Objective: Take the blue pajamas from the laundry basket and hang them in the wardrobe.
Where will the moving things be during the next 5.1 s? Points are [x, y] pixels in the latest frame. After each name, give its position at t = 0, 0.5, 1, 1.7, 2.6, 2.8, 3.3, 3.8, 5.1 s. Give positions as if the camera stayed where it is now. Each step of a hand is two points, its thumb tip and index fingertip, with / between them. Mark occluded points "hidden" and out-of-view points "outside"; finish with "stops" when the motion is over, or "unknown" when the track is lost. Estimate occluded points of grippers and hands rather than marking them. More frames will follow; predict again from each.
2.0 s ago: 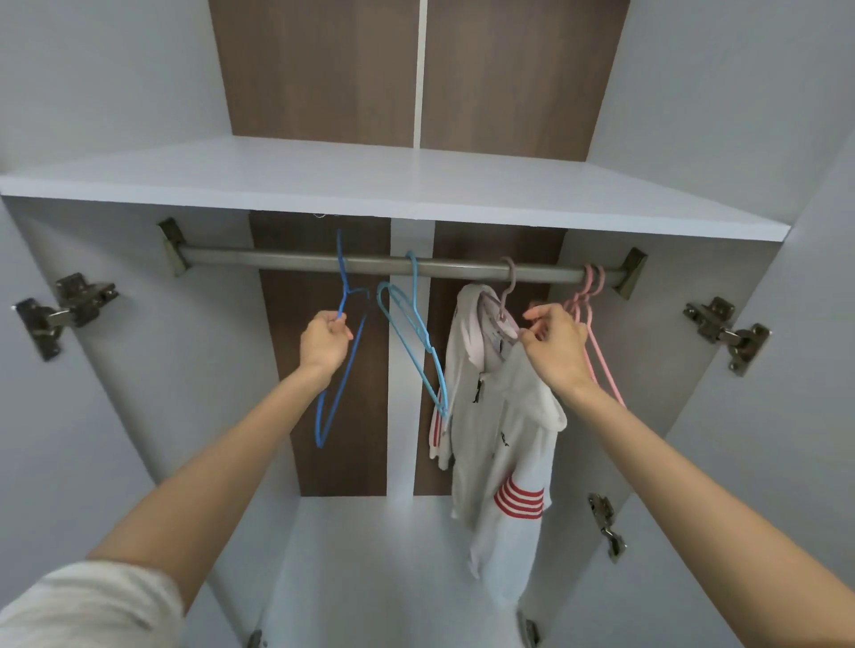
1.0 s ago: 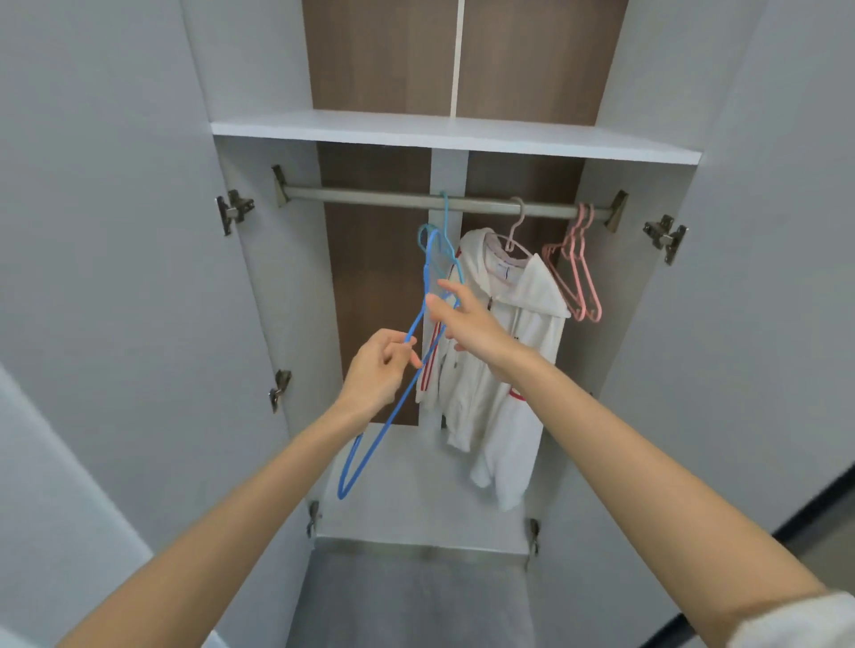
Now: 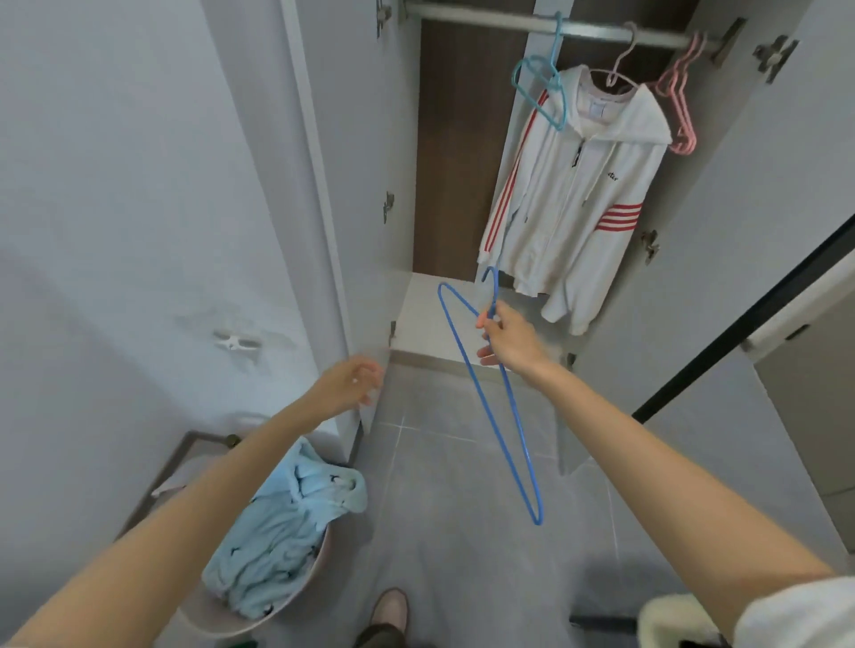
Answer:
dark blue wire hanger: [492, 377] [418, 473] [372, 474] [370, 478] [280, 555] [263, 582] outside outside [113, 492]
light blue fleece pajama top: [283, 528] [283, 528] [283, 528] [289, 517] [193, 629] outside outside outside outside
left hand: [375, 374]/[383, 374] [261, 482]/[265, 471] [268, 477]/[266, 469] [292, 455]/[290, 460] [218, 519]/[225, 501] [210, 571]/[215, 554] [88, 639]/[37, 607] [32, 632]/[64, 584] outside/[14, 531]
right hand: [493, 319]/[480, 327] [421, 435]/[411, 444] [370, 439]/[370, 449] [367, 447]/[365, 454] [283, 491]/[274, 501] [272, 520]/[257, 538] outside outside [354, 493]/[340, 485]

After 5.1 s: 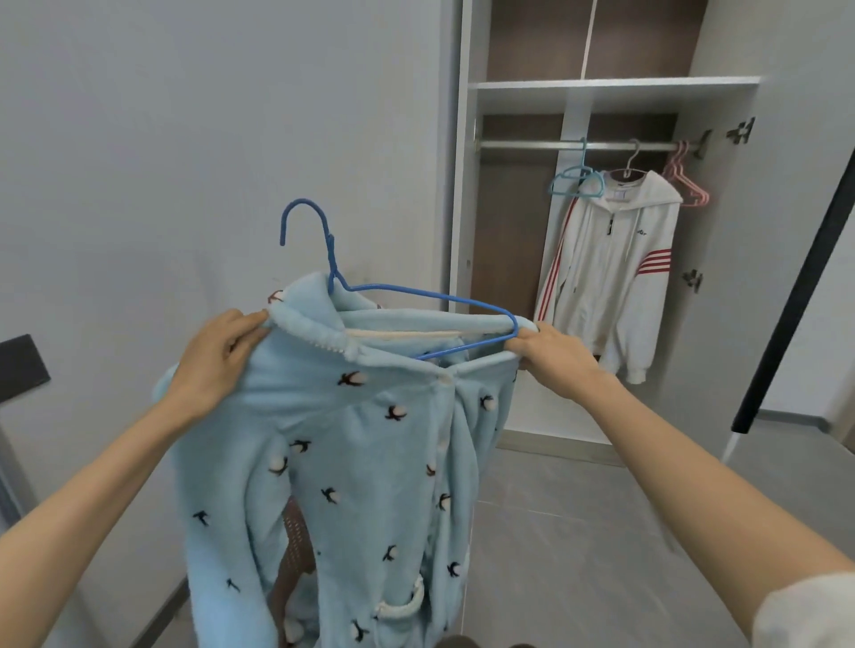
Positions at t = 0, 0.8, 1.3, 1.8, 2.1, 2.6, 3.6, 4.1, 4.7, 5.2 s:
dark blue wire hanger: [350, 305] [409, 283] [454, 245] [521, 345] [526, 355] [539, 351] [558, 344] [531, 350] [511, 357] [531, 364]
light blue fleece pajama top: [354, 454] [383, 447] [443, 429] [466, 486] [491, 503] [508, 492] [561, 502] [526, 491] [500, 489] [516, 483]
left hand: [262, 328]/[270, 329] [352, 321]/[353, 323] [377, 268]/[373, 292] [435, 310]/[442, 315] [429, 310]/[443, 319] [404, 307]/[421, 316] [523, 311]/[517, 333] [498, 320]/[505, 340] [478, 327]/[484, 346] [501, 332]/[509, 350]
right hand: [522, 356]/[507, 354] [473, 289]/[459, 277] [550, 301]/[541, 231] [518, 309]/[528, 337] [523, 313]/[549, 330] [543, 316]/[543, 330] [558, 308]/[568, 305] [641, 331]/[660, 351] [640, 354]/[633, 347] [566, 351]/[566, 359]

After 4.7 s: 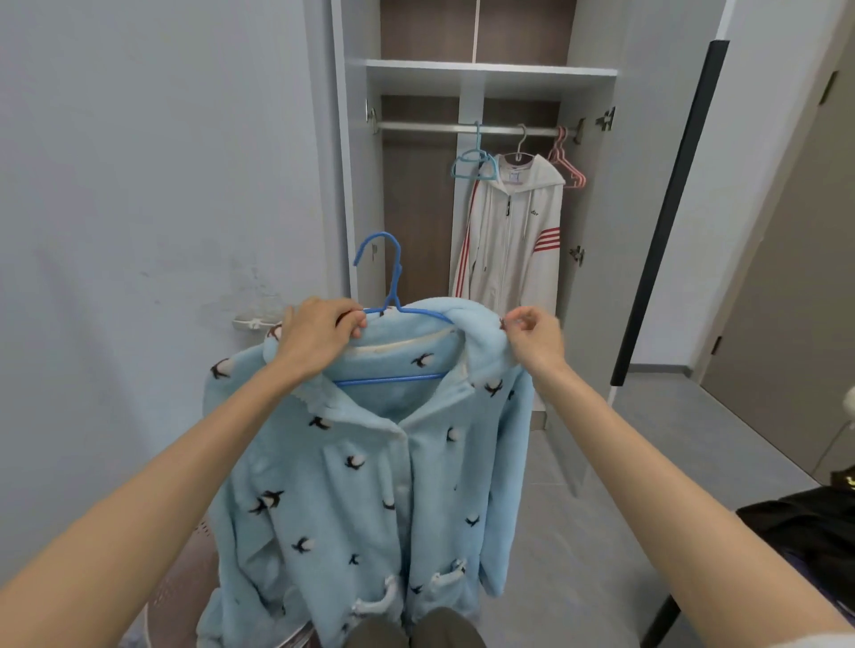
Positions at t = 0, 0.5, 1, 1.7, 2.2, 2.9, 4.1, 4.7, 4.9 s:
dark blue wire hanger: [391, 337] [415, 343] [445, 288] [512, 111] [502, 151] [466, 130] [446, 147] stops
light blue fleece pajama top: [387, 468] [405, 475] [443, 411] [510, 264] [491, 285] [475, 221] [441, 228] stops
left hand: [356, 310]/[363, 328] [384, 313]/[393, 330] [423, 266]/[428, 277] [442, 97]/[442, 101] [453, 136]/[454, 132] [437, 129]/[435, 120] [447, 156]/[445, 159] stops
right hand: [511, 324]/[504, 317] [447, 326]/[448, 335] [471, 272]/[475, 284] [543, 87]/[541, 97] [517, 132]/[512, 142] [470, 117]/[466, 122] [449, 154]/[445, 158] [475, 148]/[477, 145] [475, 144]/[475, 141]

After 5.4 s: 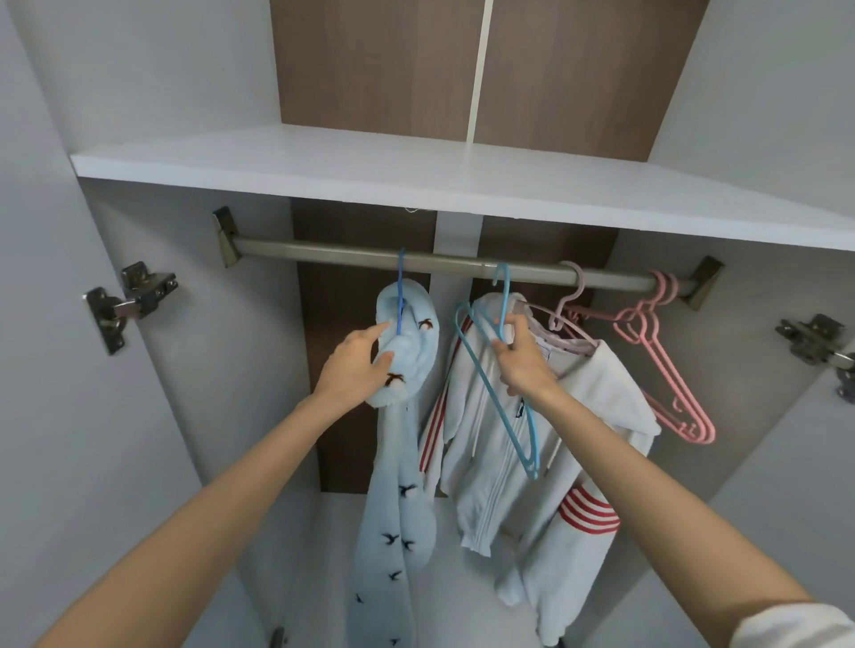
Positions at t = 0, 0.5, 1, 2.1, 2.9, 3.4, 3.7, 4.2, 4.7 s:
light blue plastic hanger: [498, 371] [519, 585] outside hidden outside outside outside outside hidden
left hand: [390, 350]/[383, 317] [357, 502]/[360, 439] outside unknown
right hand: [497, 337]/[495, 325] [517, 529]/[519, 495] outside unknown

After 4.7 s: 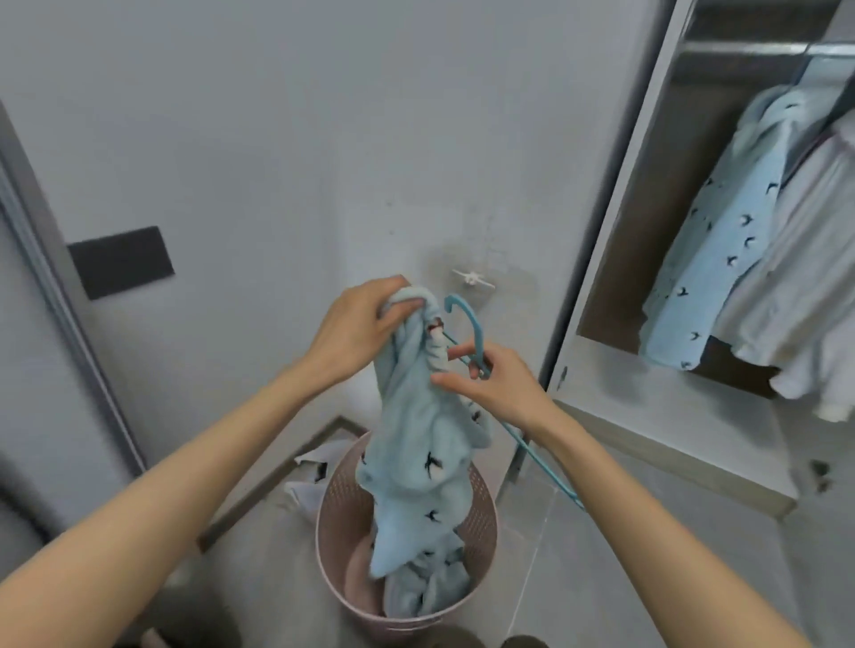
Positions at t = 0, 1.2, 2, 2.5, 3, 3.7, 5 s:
light blue plastic hanger: [492, 408] [631, 324] [608, 473] [594, 468] [590, 448] [555, 444] [585, 406]
light blue fleece pajama pants: [421, 448] [455, 509] [421, 569] [423, 568] [415, 556] [423, 567] [459, 552]
left hand: [417, 299]/[411, 313] [335, 365]/[333, 338] [381, 354]/[403, 367] [372, 343]/[391, 357] [346, 349]/[362, 359] [363, 354]/[378, 365] [524, 325]/[477, 325]
right hand: [432, 371]/[442, 360] [601, 256]/[601, 269] [614, 391]/[588, 400] [599, 391]/[576, 401] [593, 370]/[568, 375] [547, 380]/[524, 386] [604, 331]/[609, 310]

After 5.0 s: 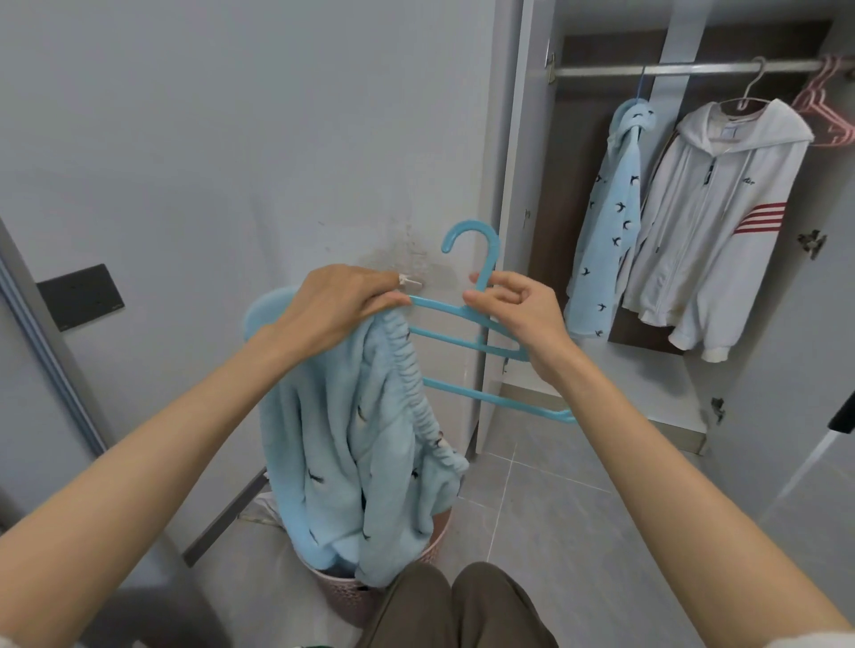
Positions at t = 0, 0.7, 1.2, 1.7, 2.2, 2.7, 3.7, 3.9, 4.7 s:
light blue plastic hanger: [461, 347] [421, 297] [357, 322] [372, 313] [374, 294] [340, 264] [355, 307] [368, 281] [393, 309]
light blue fleece pajama pants: [358, 434] [333, 433] [327, 448] [350, 418] [358, 428] [368, 416] [387, 425] [395, 412] [417, 410]
left hand: [406, 293]/[379, 300] [362, 270]/[341, 292] [292, 301]/[274, 328] [311, 324]/[295, 341] [311, 299]/[278, 334] [360, 292]/[368, 311] [339, 313]/[349, 324] [354, 318]/[324, 347] [300, 258]/[301, 269]
right hand: [466, 291]/[471, 277] [366, 422]/[371, 381] [440, 418]/[475, 420] [461, 279]/[463, 271] [432, 264]/[439, 246] [395, 336]/[394, 337] [456, 298]/[459, 312] [479, 274]/[475, 284] [489, 300]/[524, 340]

